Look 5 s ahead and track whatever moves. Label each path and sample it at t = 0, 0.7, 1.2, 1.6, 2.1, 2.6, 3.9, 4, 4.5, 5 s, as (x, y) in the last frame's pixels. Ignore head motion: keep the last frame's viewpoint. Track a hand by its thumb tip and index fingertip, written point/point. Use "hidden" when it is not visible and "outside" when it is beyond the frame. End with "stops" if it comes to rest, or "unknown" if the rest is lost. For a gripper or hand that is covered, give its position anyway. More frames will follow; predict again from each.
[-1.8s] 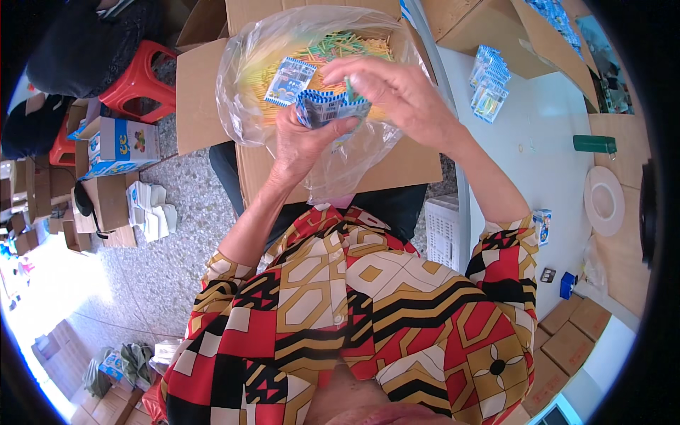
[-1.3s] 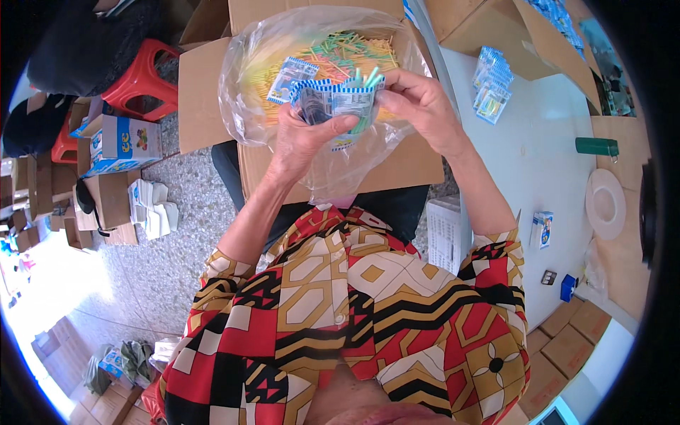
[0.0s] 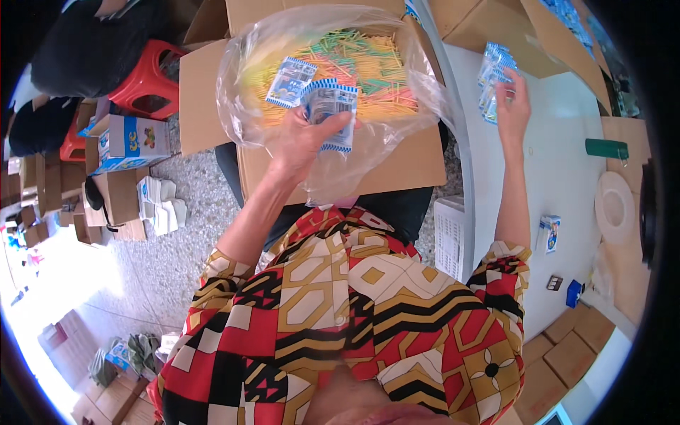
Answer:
stack of blue-and-white pouches: (330, 113) (318, 123) (300, 115) (304, 129) (294, 132) (274, 128) (285, 132) (286, 132) (283, 133) (290, 133)
blue-and-white pouch: hidden (326, 133) (318, 121) (320, 134) (319, 128) (299, 121) (311, 125) (312, 125) (310, 127) (317, 131)
bunch of yellow sticks: hidden hidden hidden hidden hidden hidden hidden hidden (386, 111) (404, 99)
left hand: (346, 116)/(344, 104) (339, 128)/(339, 112) (335, 129)/(330, 109) (333, 144)/(328, 129) (328, 147)/(322, 129) (314, 141)/(300, 117) (324, 145)/(314, 124) (325, 145)/(315, 125) (321, 145)/(312, 125) (327, 152)/(316, 126)
right hand: (498, 84)/(503, 75) (352, 108)/(359, 101) (358, 121)/(349, 96) (342, 150)/(338, 141) (360, 99)/(357, 90) (391, 106)/(388, 96) (392, 122)/(395, 113) (390, 123)/(393, 113) (387, 124)/(375, 112) (398, 102)/(404, 104)

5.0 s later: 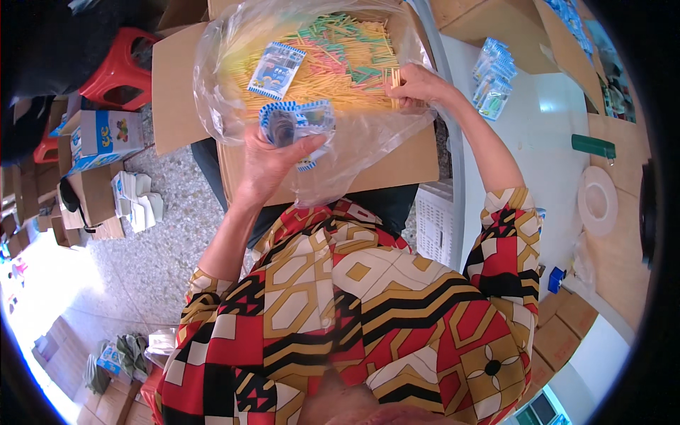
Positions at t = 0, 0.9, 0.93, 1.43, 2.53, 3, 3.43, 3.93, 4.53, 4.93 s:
stack of blue-and-white pouches: (278, 123) (308, 108) (308, 108) (306, 101) (314, 121) (307, 135) (330, 124) (331, 120) (301, 124) (303, 124)
blue-and-white pouch: (313, 124) (337, 112) (337, 112) (341, 109) (431, 109) (474, 95) (473, 89) (495, 105) stops
blue-and-white pouch: hidden hidden hidden hidden hidden hidden hidden (357, 130) (330, 127) (329, 127)
bunch of yellow sticks: (395, 88) (365, 79) (365, 79) (349, 86) hidden hidden hidden hidden hidden hidden
left hand: (319, 144)/(307, 116) (337, 126)/(333, 108) (338, 125)/(333, 107) (342, 121)/(334, 98) (333, 128)/(329, 107) (325, 137)/(319, 120) (348, 130)/(346, 115) (355, 132)/(353, 116) (335, 139)/(328, 117) (334, 140)/(326, 125)
right hand: (389, 91)/(395, 93) (354, 94)/(350, 88) (352, 94)/(349, 87) (353, 73)/(341, 64) (459, 98)/(454, 88) (491, 92)/(487, 87) (483, 79)/(488, 70) (365, 124)/(369, 106) (346, 129)/(342, 101) (345, 137)/(345, 126)

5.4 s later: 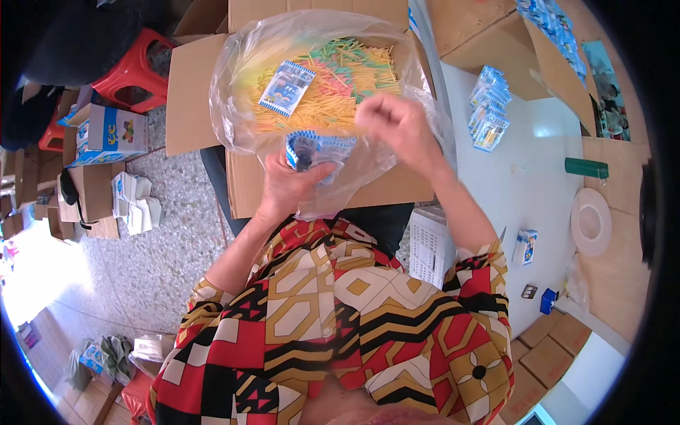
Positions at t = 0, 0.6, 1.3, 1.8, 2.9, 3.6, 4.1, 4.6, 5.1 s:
stack of blue-and-white pouches: (302, 150) (282, 144) (285, 147) (286, 146) (320, 130) (322, 126) (320, 121) (321, 119) (310, 110)
blue-and-white pouch: (335, 154) (317, 147) (319, 151) (320, 153) (356, 135) (358, 132) (360, 130) (364, 131) (352, 118)
bunch of yellow sticks: hidden hidden hidden (384, 106) (403, 90) (395, 95) (376, 102) (370, 102) hidden
left hand: (333, 168)/(327, 151) (316, 159)/(309, 140) (322, 164)/(315, 142) (324, 165)/(315, 140) (349, 148)/(341, 136) (355, 145)/(349, 128) (356, 140)/(351, 121) (357, 139)/(351, 114) (337, 113)/(337, 103)
right hand: (362, 120)/(362, 117) (389, 113)/(384, 106) (386, 116)/(377, 111) (385, 115)/(386, 109) (397, 103)/(386, 96) (378, 115)/(372, 110) (381, 111)/(375, 108) (396, 94)/(370, 67) (375, 131)/(369, 88)

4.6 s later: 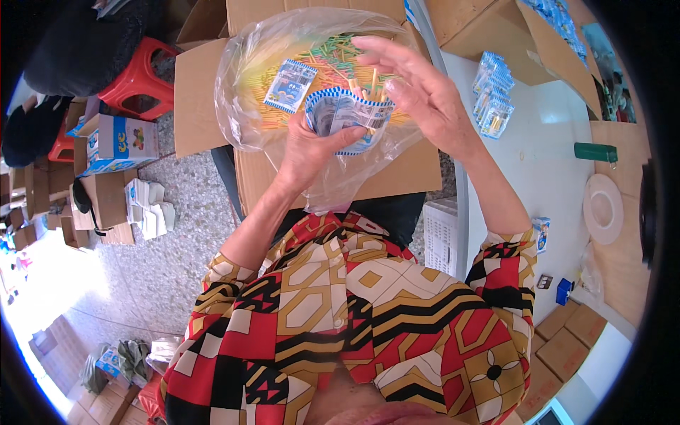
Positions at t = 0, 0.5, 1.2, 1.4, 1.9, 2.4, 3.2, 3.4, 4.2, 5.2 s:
stack of blue-and-white pouches: (323, 112) (312, 104) (340, 130) (356, 135) (350, 124) (325, 121) (316, 118) (315, 132) (294, 160) (276, 159)
blue-and-white pouch: (367, 121) (355, 109) (493, 127) (492, 126) (498, 124) stops
blue-and-white pouch: hidden hidden hidden hidden hidden (342, 133) (345, 121) (337, 137) (328, 161) (315, 159)
left hand: (360, 129)/(352, 105) (338, 105)/(338, 95) (341, 117)/(356, 115) (362, 122)/(375, 120) (372, 133)/(372, 123) (341, 127)/(340, 109) (347, 133)/(343, 119) (342, 147)/(335, 135) (328, 172)/(323, 161) (318, 173)/(304, 150)
right hand: (391, 80)/(364, 57) (375, 119)/(365, 78) (510, 124)/(509, 111) (505, 122)/(504, 115) (443, 106)/(440, 92) (354, 111)/(362, 101) (369, 134)/(369, 119) (357, 154)/(354, 146) (395, 105)/(391, 96) (412, 131)/(408, 121)

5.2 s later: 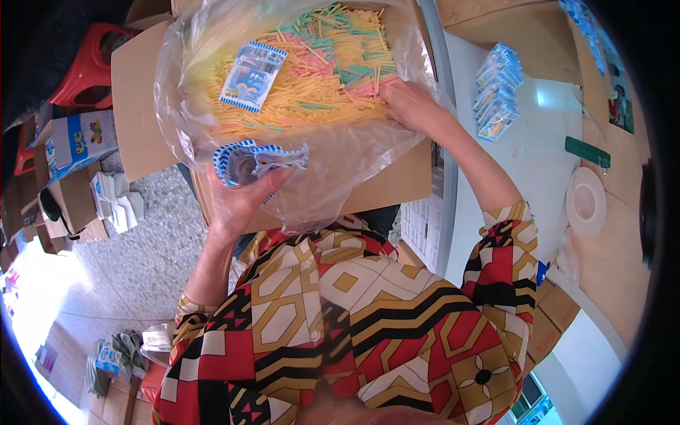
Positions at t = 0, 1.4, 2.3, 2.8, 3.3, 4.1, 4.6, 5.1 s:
stack of blue-and-white pouches: (236, 165) (267, 148) (301, 131) (317, 106) (313, 102) (309, 104) (325, 125) (323, 117)
blue-and-white pouch: (282, 160) (312, 155) (348, 143) (352, 143) (357, 132) (391, 128) (482, 111) (494, 131)
bunch of yellow sticks: hidden (386, 92) (383, 115) (386, 112) (369, 91) hidden hidden hidden
left hand: (286, 177)/(268, 152) (311, 162)/(299, 143) (336, 148)/(331, 128) (350, 138)/(349, 116) (355, 131)/(350, 105) (342, 116)/(335, 87) (341, 121)/(342, 104) (349, 127)/(346, 108)
right hand: (392, 110)/(388, 99) (385, 101)/(382, 96) (375, 122)/(369, 111) (377, 122)/(367, 102) (412, 79)/(381, 60) (414, 114)/(399, 104) (495, 108)/(491, 102) (423, 109)/(421, 91)

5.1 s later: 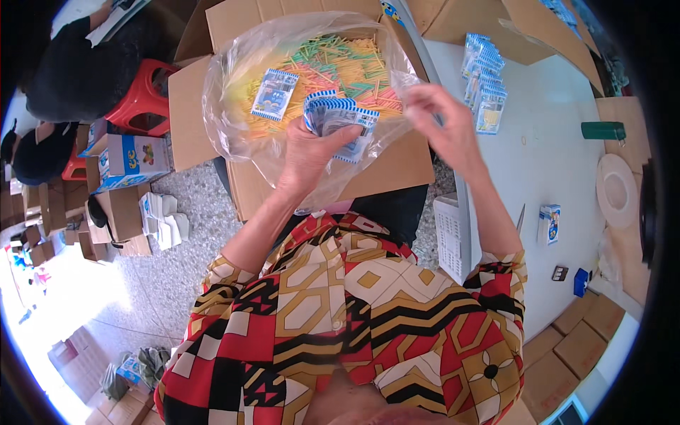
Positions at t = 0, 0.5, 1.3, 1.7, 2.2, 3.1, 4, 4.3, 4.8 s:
stack of blue-and-white pouches: (333, 122) (313, 124) (313, 164) (275, 157) (277, 156) (281, 155) (281, 153) (283, 152) (288, 144)
blue-and-white pouch: (357, 132) (348, 131) (336, 173) (312, 160) (314, 160) (318, 160) (315, 158) (317, 157) (329, 151)
bunch of green sticks: hidden hidden hidden hidden hidden hidden hidden (384, 84) (389, 103)
left hand: (355, 129)/(351, 114) (345, 144)/(339, 126) (338, 178)/(329, 165) (315, 169)/(305, 155) unknown
right hand: (417, 107)/(413, 92) (362, 124)/(363, 114) (358, 179)/(355, 169) (395, 87)/(389, 80) (389, 100)/(379, 91) (377, 87)/(379, 82) (384, 94)/(378, 85) (385, 87)/(382, 80) (385, 111)/(389, 112)

